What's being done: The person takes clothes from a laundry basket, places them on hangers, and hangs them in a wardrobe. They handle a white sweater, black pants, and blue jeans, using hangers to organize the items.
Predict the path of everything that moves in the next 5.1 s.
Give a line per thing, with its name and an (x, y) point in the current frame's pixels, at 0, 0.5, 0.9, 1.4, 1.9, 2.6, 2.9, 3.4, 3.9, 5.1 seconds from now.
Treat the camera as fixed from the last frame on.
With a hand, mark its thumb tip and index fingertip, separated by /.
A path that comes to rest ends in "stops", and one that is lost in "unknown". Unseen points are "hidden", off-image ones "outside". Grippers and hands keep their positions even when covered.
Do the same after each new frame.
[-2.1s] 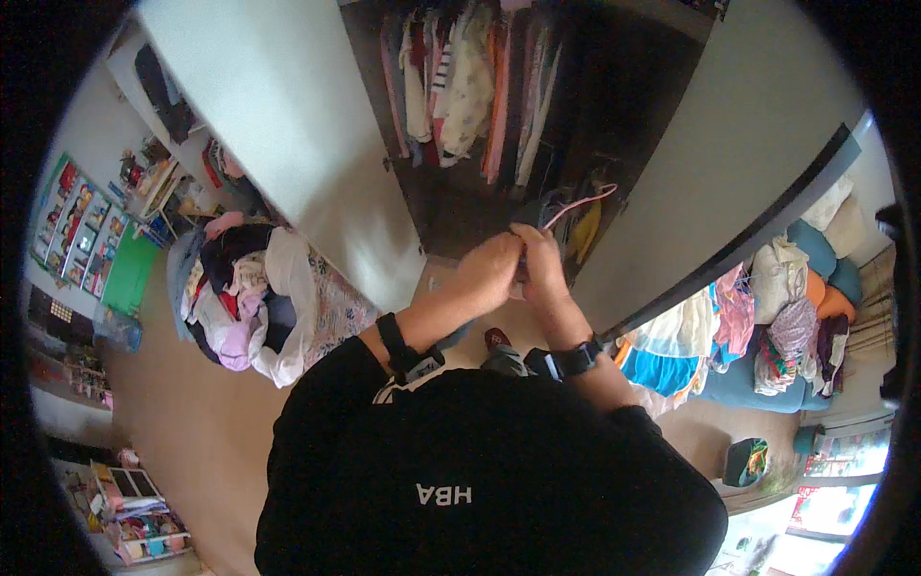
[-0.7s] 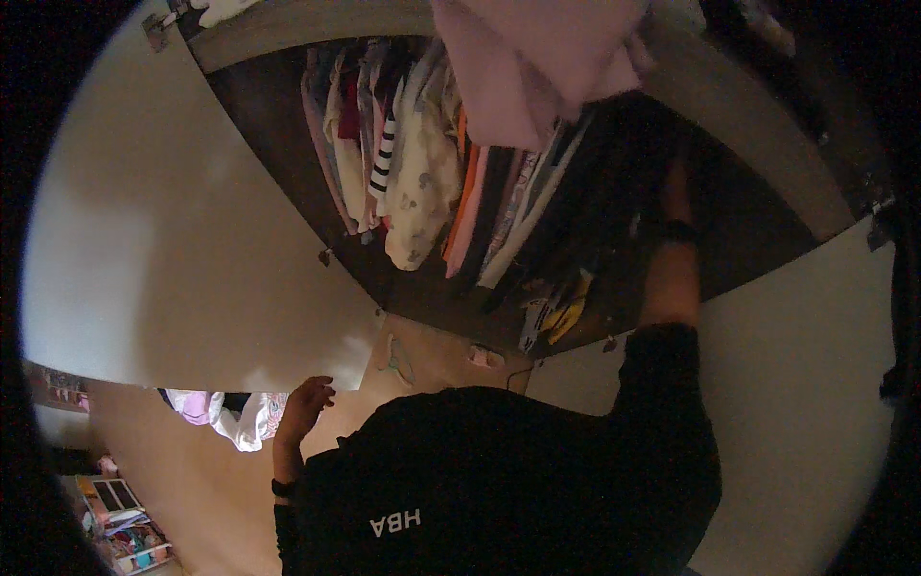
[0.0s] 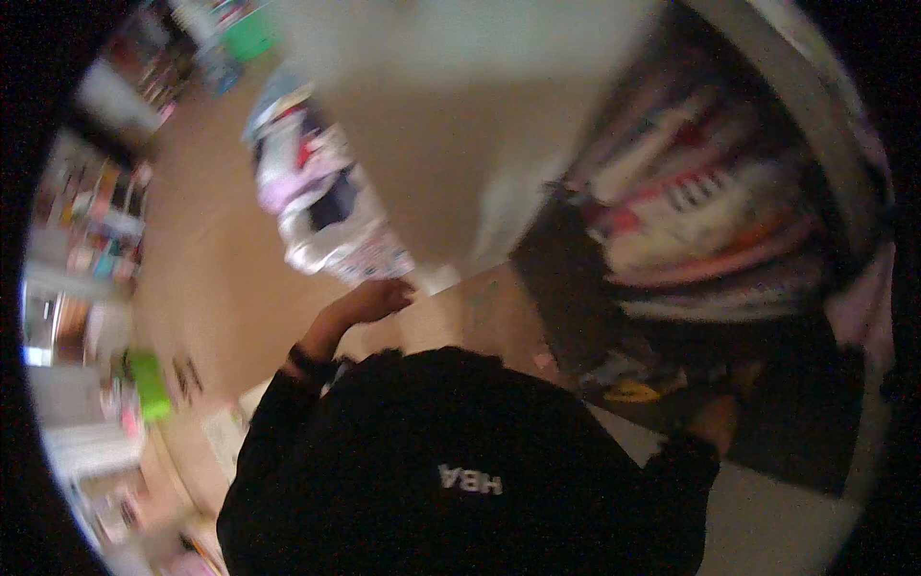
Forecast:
blue jeans with leopard trim: (332, 200) (332, 200) (332, 200) (344, 217) (316, 194) (237, 150) (209, 200) (254, 329) (469, 503) (541, 434)
left hand: (405, 302)/(406, 294) (262, 286)/(267, 278) (244, 298)/(249, 295) (245, 303)/(249, 304) (239, 274)/(243, 274) (206, 230)/(219, 225) (193, 205)/(217, 192) (232, 321)/(253, 280) (369, 468)/(399, 407) (504, 315)/(601, 224)
right hand: (752, 318)/(759, 320) (494, 344)/(498, 345) (358, 252)/(362, 260) (342, 245)/(353, 242) (330, 220)/(329, 217) (254, 178)/(268, 162) (236, 268)/(239, 243) (335, 347)/(330, 316) (408, 461)/(404, 452) (703, 568)/(718, 549)

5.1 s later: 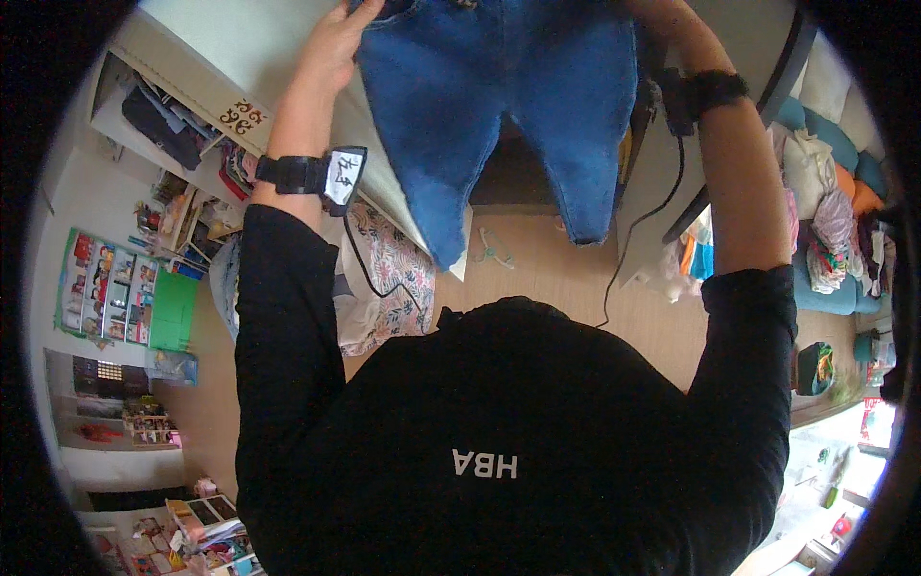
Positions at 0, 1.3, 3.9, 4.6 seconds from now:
blue jeans with leopard trim: (504, 79) (510, 70) (487, 44) (463, 46)
right hand: outside outside (565, 184)/(548, 181) (671, 194)/(653, 165)

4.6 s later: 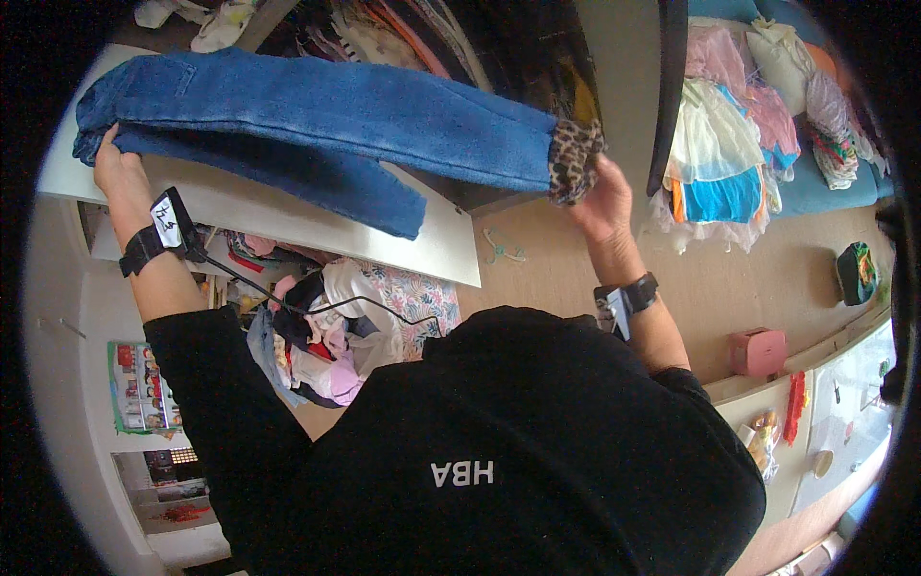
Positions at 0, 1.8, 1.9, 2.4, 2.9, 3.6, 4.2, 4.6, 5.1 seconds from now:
blue jeans with leopard trim: (317, 122) (311, 105) (300, 112) (272, 141) (254, 169) (273, 152) (324, 160) (443, 123) (395, 114)
left hand: (118, 126)/(119, 129) (102, 100)/(98, 109) (106, 110)/(104, 122) (96, 152)/(102, 152) (89, 186)/(94, 172) (84, 137)/(69, 150) (254, 133)/(228, 138) (354, 135)/(355, 112) (383, 127)/(368, 115)
right hand: (599, 157)/(571, 132) (525, 133)/(509, 135) (532, 126)/(509, 131) (531, 160)/(536, 161) (528, 143)/(516, 148) (487, 147)/(487, 159) (383, 115)/(386, 101) (378, 183)/(369, 153) (439, 137)/(430, 107)

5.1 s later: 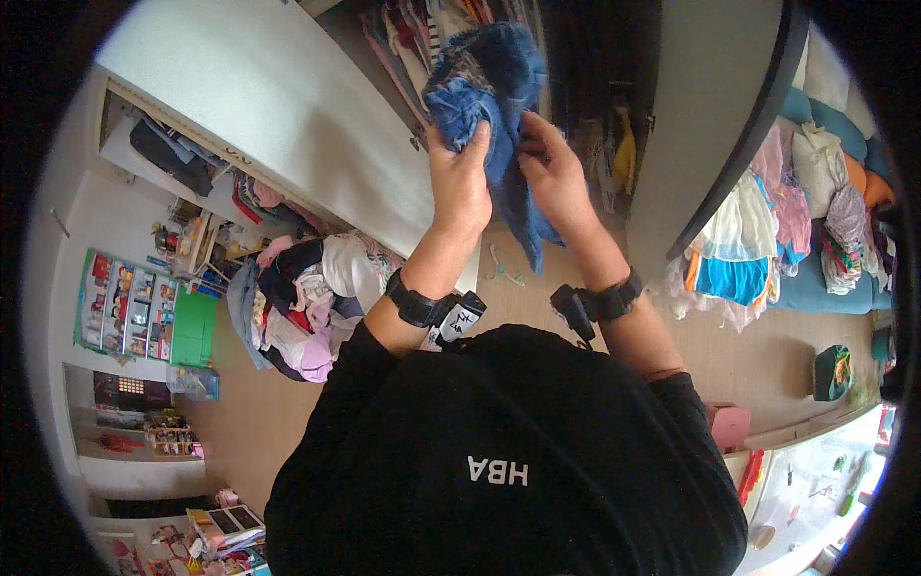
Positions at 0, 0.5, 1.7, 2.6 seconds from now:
blue jeans with leopard trim: (492, 115) (545, 153) (512, 178) (512, 171)
left hand: (480, 123)/(465, 105) (472, 132)/(472, 117) (475, 156)/(477, 146) (483, 157)/(490, 146)
right hand: (524, 153)/(524, 120) (494, 158)/(488, 143) (534, 162)/(522, 156) (539, 149)/(517, 152)

